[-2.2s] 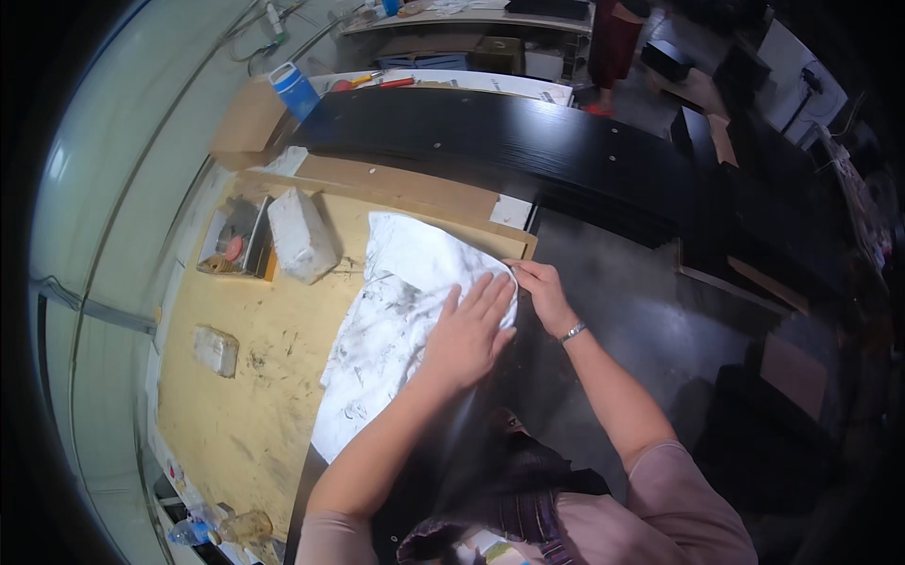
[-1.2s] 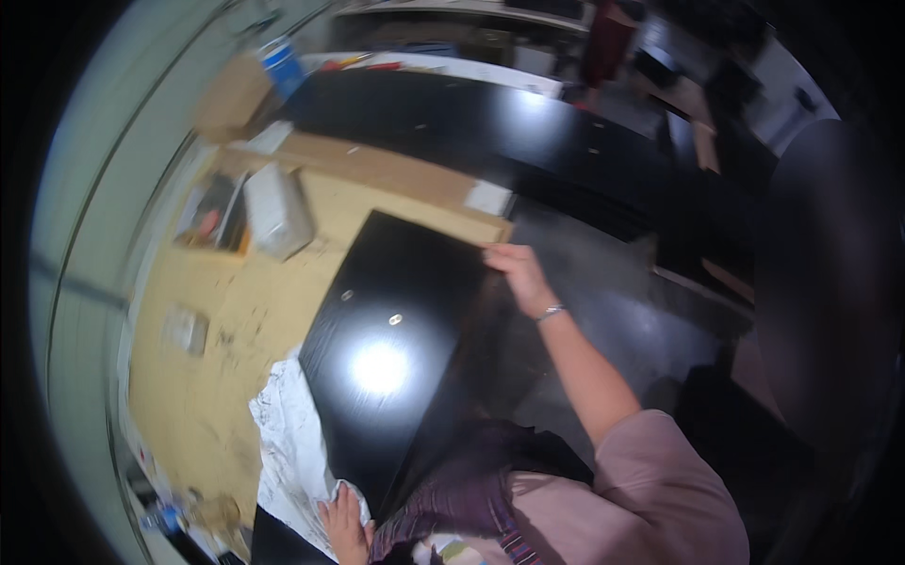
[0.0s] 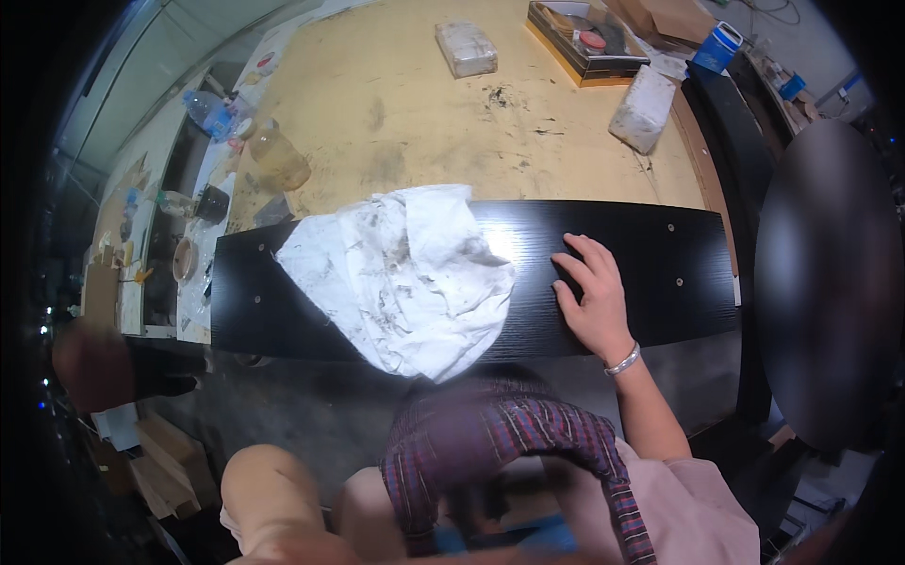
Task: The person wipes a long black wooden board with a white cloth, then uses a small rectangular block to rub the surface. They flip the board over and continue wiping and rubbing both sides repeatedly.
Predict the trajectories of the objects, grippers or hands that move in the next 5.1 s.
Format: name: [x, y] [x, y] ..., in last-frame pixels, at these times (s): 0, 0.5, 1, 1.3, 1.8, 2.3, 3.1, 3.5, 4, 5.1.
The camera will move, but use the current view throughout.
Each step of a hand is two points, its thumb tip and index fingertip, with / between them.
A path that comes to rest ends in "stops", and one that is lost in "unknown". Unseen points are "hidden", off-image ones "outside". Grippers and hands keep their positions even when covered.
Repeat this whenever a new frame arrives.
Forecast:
stained white cloth: [403, 275] [403, 275] [403, 275] [403, 275] [403, 275] [403, 275] [403, 275] [403, 275] [381, 270] [335, 348]
left hand: [549, 451]/[569, 413] [412, 462]/[407, 419] [325, 452]/[299, 406] [311, 411]/[290, 368] [299, 431]/[274, 397] [306, 419]/[278, 386] [284, 427]/[252, 395] [278, 374]/[246, 345] [442, 342]/[442, 282] [371, 375]/[364, 340]
right hand: [559, 284]/[559, 261] [571, 277]/[568, 254] stops

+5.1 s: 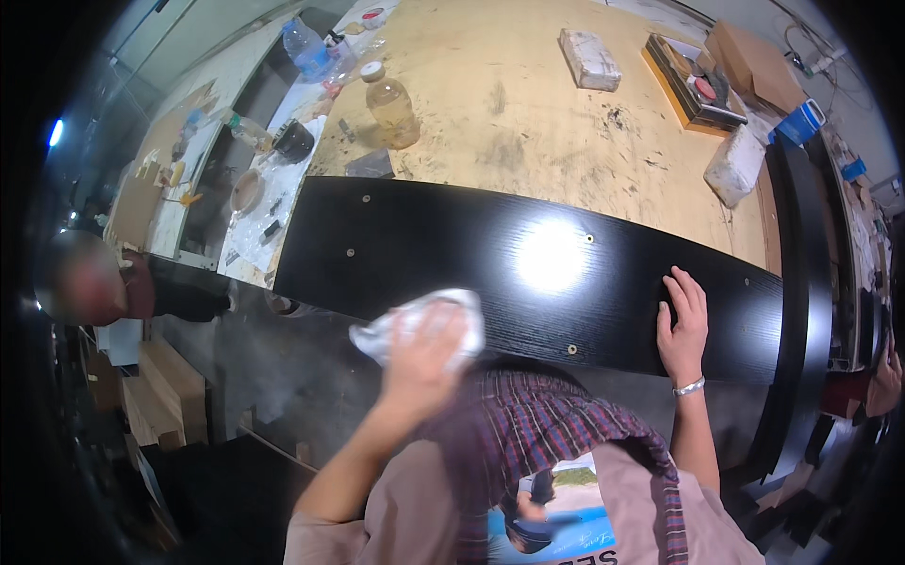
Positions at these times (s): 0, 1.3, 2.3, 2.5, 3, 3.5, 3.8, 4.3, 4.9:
stained white cloth: [421, 323] [396, 268] [316, 341] [232, 327] [252, 349] [254, 325] [302, 264] [296, 258] [296, 258]
small black and gray rectangular block: [271, 229] [269, 232] [281, 207] [239, 268] [242, 265] [295, 174] [275, 188] [271, 175] [280, 155]
left hand: [458, 359]/[462, 322] [279, 246]/[272, 235] [278, 332]/[288, 325] [182, 326]/[194, 321] [204, 345]/[216, 333] [221, 308]/[224, 311] [286, 223]/[287, 224] [293, 147]/[291, 148] [279, 140]/[284, 137]
right hand: [667, 306]/[668, 279] [393, 253]/[389, 236] [340, 231]/[327, 199] [297, 290]/[280, 267] [301, 268]/[280, 255] [331, 179]/[332, 166] [314, 191]/[317, 179] [307, 174]/[312, 170] [306, 153]/[312, 152]

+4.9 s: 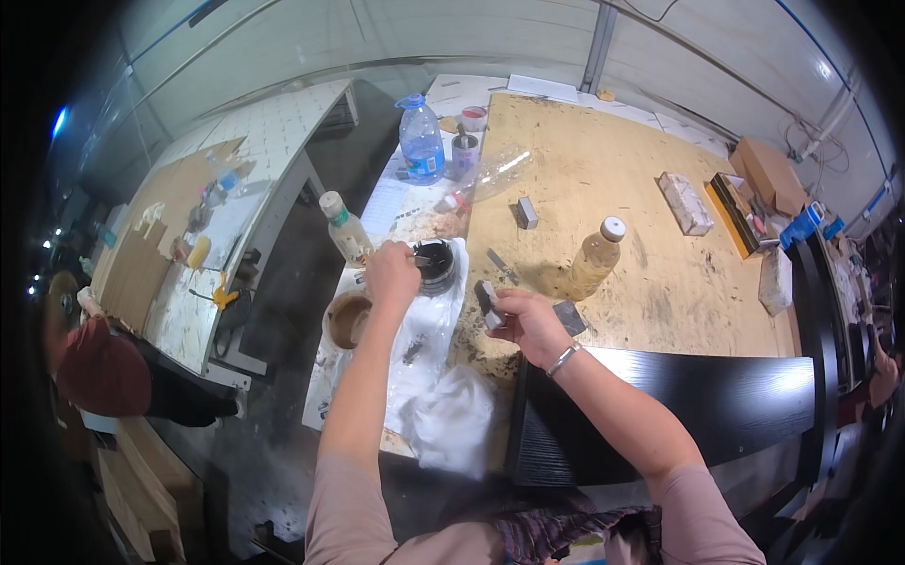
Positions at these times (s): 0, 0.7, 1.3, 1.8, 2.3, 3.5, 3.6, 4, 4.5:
stained white cloth: [450, 420] [450, 420] [450, 420] [450, 420] [450, 420] [406, 437] [387, 453] [392, 493] [411, 504]
small black and gray rectangular block: [489, 304] [464, 285] [451, 276] [461, 276] [466, 277] [552, 381] [535, 435] [529, 421] [530, 367]
thin metal blade spatula: [420, 260] [413, 267] [415, 270] [437, 277] [422, 264] [424, 257] stops
left hand: [406, 260]/[410, 255] [397, 273]/[397, 270] [408, 283]/[407, 284] [424, 290]/[425, 290] [412, 274]/[412, 275] [378, 443]/[375, 435] [354, 463]/[351, 452] [371, 505]/[366, 499] [395, 521]/[389, 511]
right hand: [494, 298]/[487, 294] [466, 268]/[460, 276] [457, 259]/[451, 266] [464, 261]/[458, 267] [476, 269]/[467, 272] [563, 399]/[553, 376] [557, 442]/[543, 424] [546, 426]/[532, 413] [542, 370]/[534, 357]

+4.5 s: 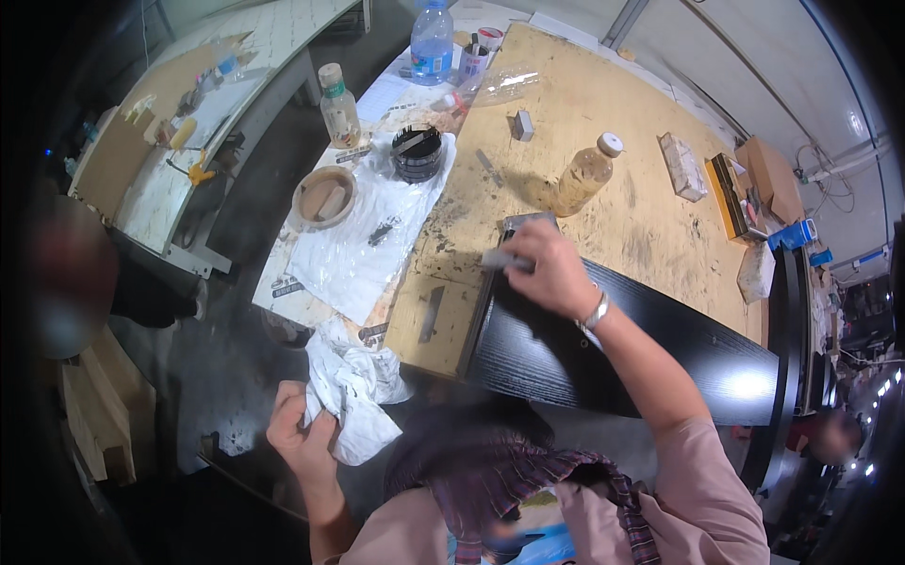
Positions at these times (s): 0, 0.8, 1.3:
stained white cloth: [351, 395] [488, 302] [474, 329]
small black and gray rectangular block: [502, 261] [578, 211] [569, 210]
left hand: [330, 412]/[325, 399] [501, 282]/[481, 266] [482, 292]/[459, 276]
right hand: [514, 267]/[508, 252] [575, 214]/[577, 209] [569, 214]/[571, 212]

